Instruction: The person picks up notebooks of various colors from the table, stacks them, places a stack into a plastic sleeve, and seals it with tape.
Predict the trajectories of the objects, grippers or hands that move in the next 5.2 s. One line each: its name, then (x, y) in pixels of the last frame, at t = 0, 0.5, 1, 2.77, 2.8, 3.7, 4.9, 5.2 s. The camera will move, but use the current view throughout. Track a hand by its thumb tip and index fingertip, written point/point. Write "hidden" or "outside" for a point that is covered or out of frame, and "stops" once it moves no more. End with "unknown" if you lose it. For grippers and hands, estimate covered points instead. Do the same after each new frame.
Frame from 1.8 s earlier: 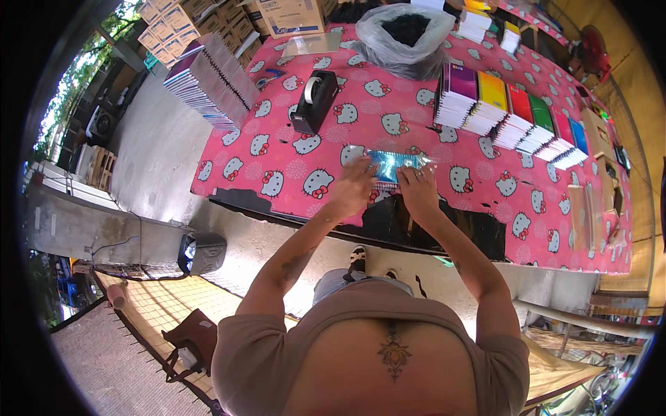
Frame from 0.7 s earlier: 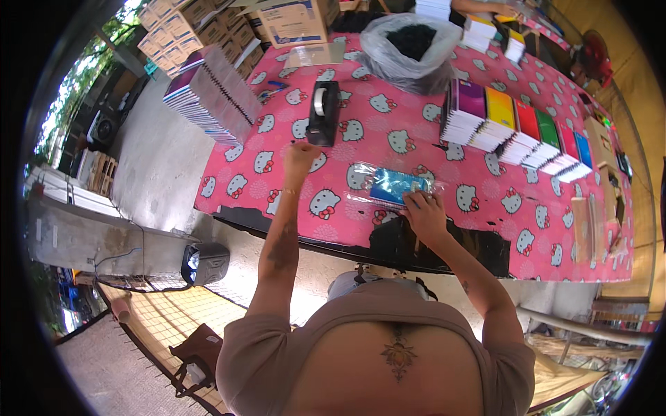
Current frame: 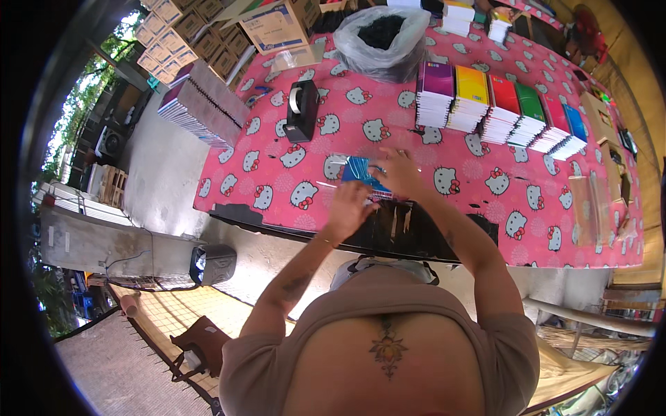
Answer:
plastic-wrapped notebook bundle: (369, 176) (359, 172) (354, 168) (364, 174) (364, 174) (367, 173) (379, 173) (378, 171)
left hand: (374, 198)/(370, 187) (324, 160)/(322, 149) (291, 133)/(296, 135) (354, 180)/(361, 164) (353, 180)/(360, 164) (293, 122)/(294, 121) (377, 173)/(371, 143) (369, 177)/(355, 153)
right hand: (370, 173)/(373, 162) (373, 168)/(370, 149) (355, 171)/(354, 156) (373, 180)/(369, 166) (372, 181)/(369, 168) (375, 166)/(383, 152) (399, 165)/(400, 163) (381, 186)/(365, 186)

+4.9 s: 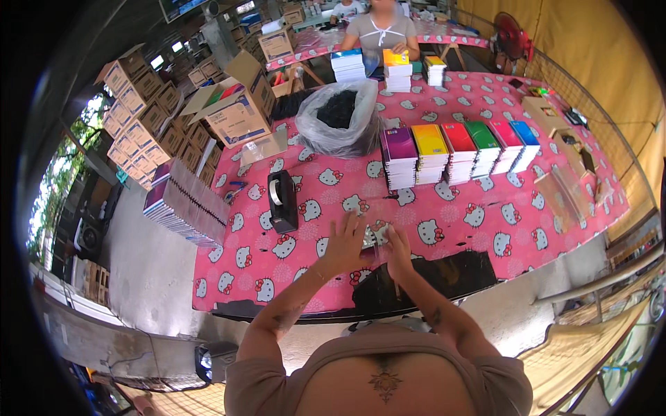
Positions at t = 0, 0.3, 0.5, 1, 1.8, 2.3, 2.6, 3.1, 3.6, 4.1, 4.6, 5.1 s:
plastic-wrapped notebook bundle: (373, 242) (372, 242) (364, 245) (314, 248) (284, 252) (301, 259) (327, 260) (347, 252) (347, 259) (351, 241) (340, 246) (331, 247)
left hand: (371, 243)/(360, 217) (365, 248)/(346, 229) (335, 266)/(323, 252) (262, 220)/(258, 219) (293, 225)/(295, 222) (337, 232)/(341, 226) (360, 231)/(364, 228) (348, 228)/(349, 209) (353, 252)/(359, 238) (364, 236)/(355, 230) (275, 216)/(274, 216) (274, 213)/(274, 211)
right hand: (389, 230)/(388, 228) (377, 253)/(362, 257) (365, 256)/(366, 236) (345, 243)/(347, 229) (350, 248)/(354, 233) (376, 242)/(387, 218) (372, 267)/(363, 243) (371, 225)/(368, 215) (371, 249)/(365, 239) (369, 236)/(370, 217) stops

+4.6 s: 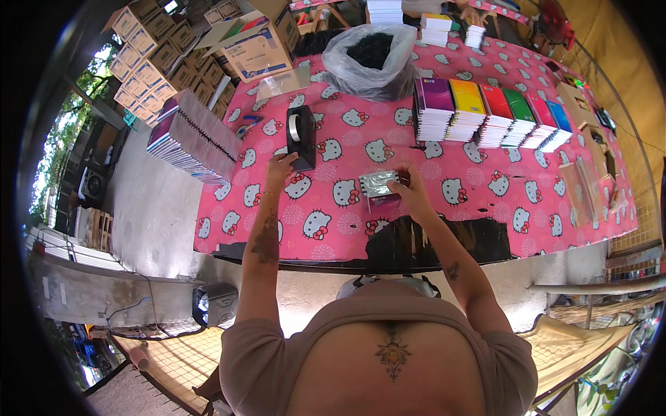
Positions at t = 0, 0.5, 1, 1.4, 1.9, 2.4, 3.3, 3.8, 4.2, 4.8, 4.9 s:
plastic-wrapped notebook bundle: (381, 189) (381, 187) (387, 187) (380, 187) (304, 213) (205, 189) (216, 189) stops
bunch of clear plastic sheets: (581, 192) (581, 192) (581, 192) (581, 192) (581, 192) (581, 192) (581, 195) (581, 192) (614, 188) (622, 179) (623, 166)
left hand: (294, 153)/(292, 153) (293, 150)/(292, 148) (366, 173)/(364, 168) (382, 169)/(383, 175) (305, 218)/(289, 209) (211, 182)/(187, 195) (495, 224)/(496, 218) (530, 208)/(531, 203) (593, 210)/(596, 191) (580, 160)/(577, 162) (572, 146)/(569, 149)
right hand: (389, 185)/(393, 170) (391, 183)/(396, 168) (395, 184)/(401, 167) (390, 183)/(396, 163) (387, 196)/(393, 175) (403, 223)/(407, 215) (593, 219)/(595, 228) (596, 212)/(600, 213) (597, 206)/(598, 202) (602, 234)/(599, 233) (603, 232)/(601, 235)

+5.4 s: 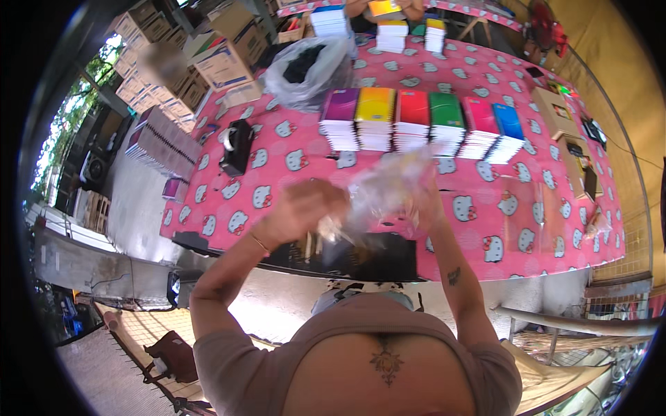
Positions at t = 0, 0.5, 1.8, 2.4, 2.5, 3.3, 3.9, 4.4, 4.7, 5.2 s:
bunch of clear plastic sheets: (380, 198) (287, 194) (257, 202) (268, 205) (280, 204) (276, 200) (285, 196) stops
blue spiral notebook: (508, 121) (508, 121) (508, 121) (508, 121) (508, 121) (508, 121) (508, 121) (471, 202) (450, 222) (450, 222)
pink spiral notebook: (479, 114) (479, 114) (479, 114) (479, 114) (479, 114) (479, 114) (479, 114) (491, 114) (420, 231) (427, 224)
green spiral notebook: (445, 109) (445, 109) (445, 109) (445, 109) (445, 109) (445, 109) (445, 109) (445, 109) (445, 109) (442, 195)
red spiral notebook: (412, 107) (412, 107) (412, 107) (412, 107) (412, 107) (412, 107) (412, 107) (412, 107) (412, 107) (434, 125)
left hand: (333, 215)/(342, 205) (255, 210)/(264, 206) (292, 227)/(293, 211) (244, 143)/(250, 140) (255, 189)/(257, 183) (301, 208)/(297, 188) (414, 188)/(420, 159) (486, 138)/(493, 132) (436, 211)/(428, 208) (411, 151)/(421, 135)
right hand: (435, 169)/(398, 168) (344, 163)/(341, 158) (304, 215)/(312, 210) (298, 242)/(302, 215) (306, 236)/(315, 215) (305, 215)/(316, 192) (494, 156)/(506, 132) (462, 228)/(464, 219) (454, 171)/(459, 148) (463, 201)/(460, 192)

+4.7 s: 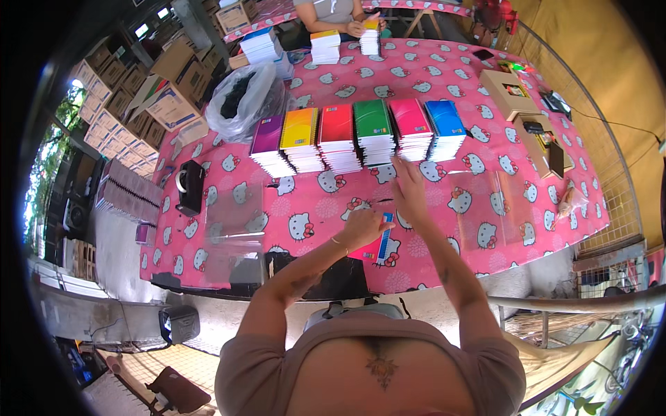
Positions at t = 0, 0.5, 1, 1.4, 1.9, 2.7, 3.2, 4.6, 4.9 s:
green spiral notebook: (373, 118) (384, 207) (381, 240) (381, 237) (382, 238) (393, 240) hidden hidden hidden
red spiral notebook: (336, 123) (354, 141) (351, 250) (355, 249) (355, 249) (355, 249) (355, 249) (346, 265) (300, 296)
yellow spiral notebooks: (299, 128) (299, 128) (299, 128) (306, 121) (306, 122) (372, 228) hidden hidden hidden
purple spiral notebook: (267, 134) (267, 134) (267, 134) (267, 134) (267, 134) (267, 134) (267, 134) (360, 227) (309, 258)
blue spiral notebook: (445, 118) (445, 118) (445, 118) (445, 118) (445, 118) (456, 119) (378, 237) hidden hidden
green spiral notebook: hidden (383, 121) (383, 121) (383, 121) (383, 121) (386, 116) (360, 237) hidden hidden
left hand: (383, 223)/(375, 221) (337, 171)/(344, 153) (370, 218)/(363, 215) (319, 144)/(319, 131) (319, 141)/(320, 132) (398, 139)/(405, 124) (389, 207)/(365, 207) (348, 233)/(351, 219) (308, 280)/(308, 263)
right hand: (393, 180)/(394, 157) (410, 210)/(404, 201) (395, 226)/(392, 217) (391, 225)/(389, 217) (391, 226)/(388, 216) (449, 150)/(450, 128) (394, 222)/(387, 218) (366, 224)/(373, 221) (331, 248)/(329, 247)

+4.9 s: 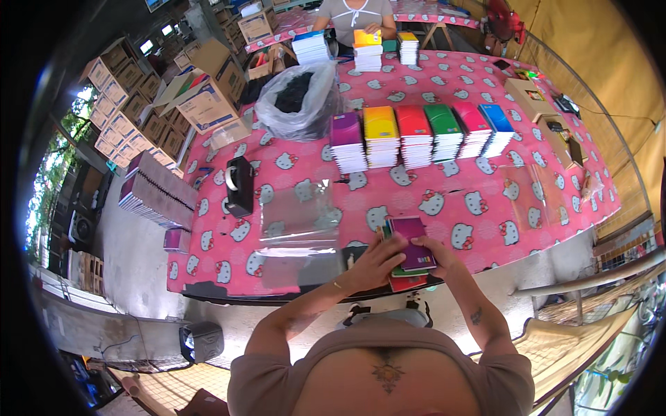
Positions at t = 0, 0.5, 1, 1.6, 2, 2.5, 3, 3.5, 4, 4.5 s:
blue spiral notebook: hidden (397, 267) (348, 255) (292, 238) (305, 232) (302, 232) (296, 233) stops
left hand: (396, 273)/(405, 250) (400, 270)/(390, 231) (409, 277)/(405, 226) (286, 229)/(285, 236) (299, 223)/(299, 235) (290, 224)/(286, 239) (280, 247)/(282, 251) (282, 275)/(283, 271) (278, 236)/(282, 237) (312, 197)/(311, 193)
right hand: (420, 236)/(413, 238) (388, 270)/(417, 232) (391, 267)/(409, 240) (339, 249)/(338, 220) (342, 258)/(339, 218) (336, 232)/(340, 225) (338, 258)/(342, 255) (328, 279)/(333, 274) (297, 263)/(296, 246) (298, 261)/(296, 244)

